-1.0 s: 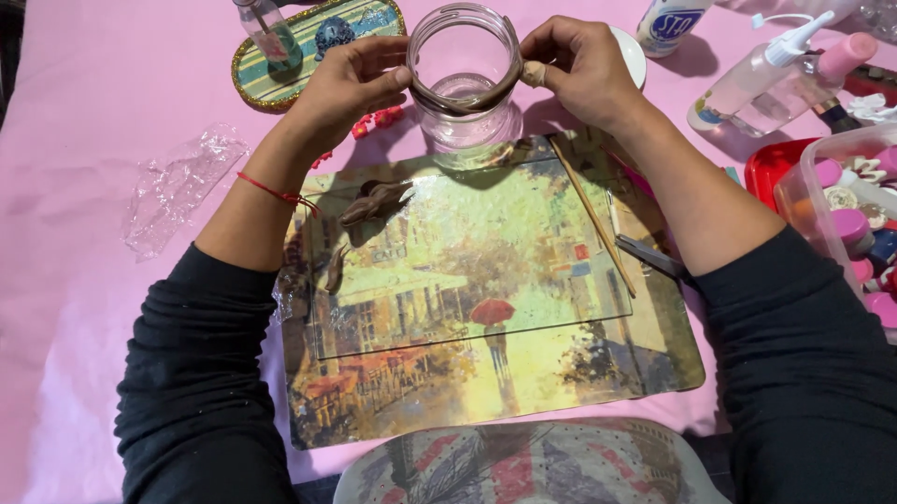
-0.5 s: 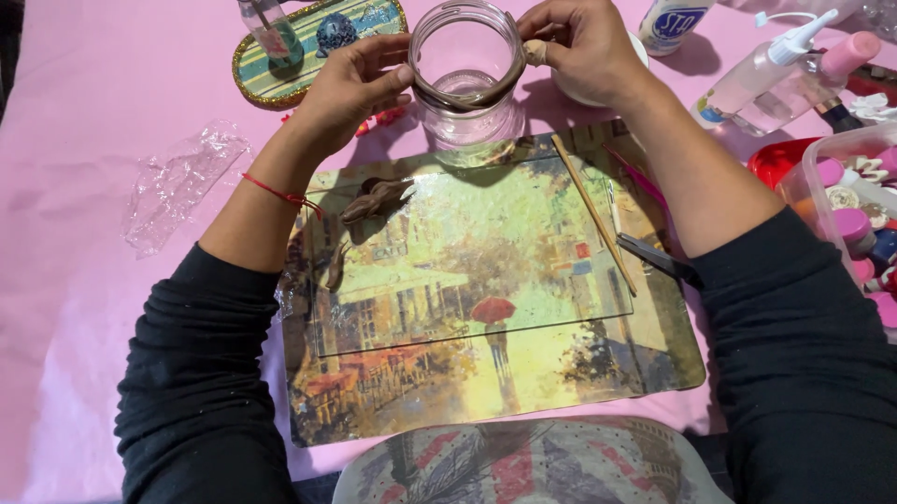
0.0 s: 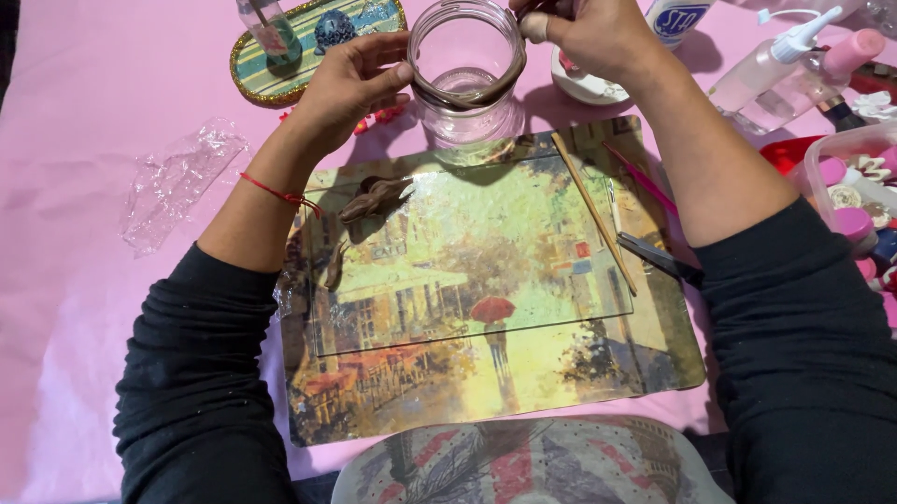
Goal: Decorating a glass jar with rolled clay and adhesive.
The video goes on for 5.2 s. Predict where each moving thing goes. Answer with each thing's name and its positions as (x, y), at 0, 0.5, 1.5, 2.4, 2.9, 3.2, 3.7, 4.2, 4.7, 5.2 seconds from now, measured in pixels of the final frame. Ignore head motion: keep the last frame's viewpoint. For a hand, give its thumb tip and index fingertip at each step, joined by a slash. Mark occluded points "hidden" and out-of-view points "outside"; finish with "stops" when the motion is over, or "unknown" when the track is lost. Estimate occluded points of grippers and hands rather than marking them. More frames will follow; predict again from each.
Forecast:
brown rolled clay strip: (464, 104) (465, 107) (468, 101) (463, 102) (446, 95) (444, 92) (455, 93) stops
left hand: (414, 76)/(418, 41) (415, 80)/(419, 43) (408, 67)/(413, 38) (416, 96)/(398, 53) (426, 101)/(417, 65) (420, 85)/(415, 61) (428, 69)/(431, 58) (445, 100)/(445, 75) (441, 113)/(440, 70) (435, 109)/(436, 78)
right hand: (528, 24)/(520, 12) (516, 18)/(515, 18) (604, 14)/outside (560, 23)/(522, 0) (471, 116)/(446, 85) (469, 122)/(445, 86) (458, 90)/(459, 86) (467, 80)/(471, 90) (481, 84)/(479, 85) (504, 111)/(487, 82)

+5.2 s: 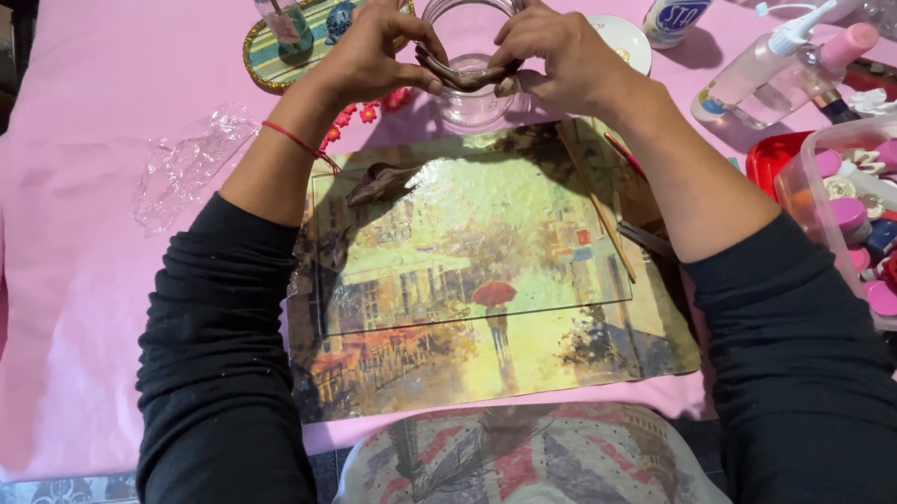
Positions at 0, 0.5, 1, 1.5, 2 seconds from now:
left hand: (440, 97)/(442, 65) (428, 89)/(440, 57) (410, 68)/(444, 32) (437, 121)/(469, 79) (426, 73)/(404, 50)
right hand: (509, 99)/(493, 69) (531, 77)/(497, 60) (505, 87)/(486, 83) (516, 103)/(481, 79) (516, 92)/(473, 54)

